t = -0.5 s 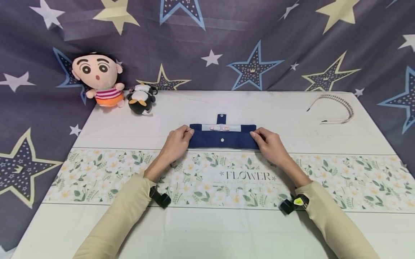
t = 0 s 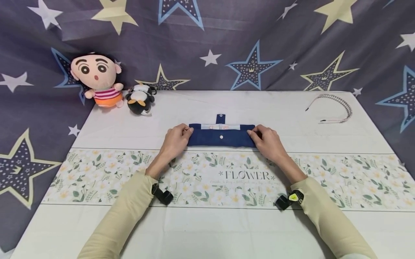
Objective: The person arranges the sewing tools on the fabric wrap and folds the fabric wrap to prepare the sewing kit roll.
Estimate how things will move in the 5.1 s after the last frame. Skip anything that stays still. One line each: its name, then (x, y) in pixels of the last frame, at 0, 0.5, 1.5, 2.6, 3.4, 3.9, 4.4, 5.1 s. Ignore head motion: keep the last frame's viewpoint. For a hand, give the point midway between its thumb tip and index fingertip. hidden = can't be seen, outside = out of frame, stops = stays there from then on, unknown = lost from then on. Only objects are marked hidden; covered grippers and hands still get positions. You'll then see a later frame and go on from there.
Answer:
right hand: (245, 134) (243, 127) (219, 115) (217, 128) (217, 140) (217, 143) stops

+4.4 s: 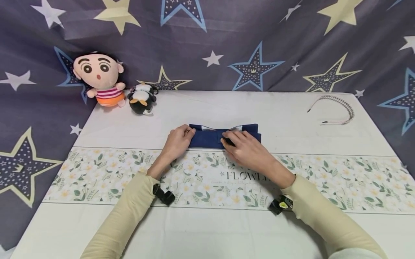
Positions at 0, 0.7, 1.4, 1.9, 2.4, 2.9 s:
right hand: (219, 146) (220, 145) (254, 137) (252, 136) (253, 131) (253, 131)

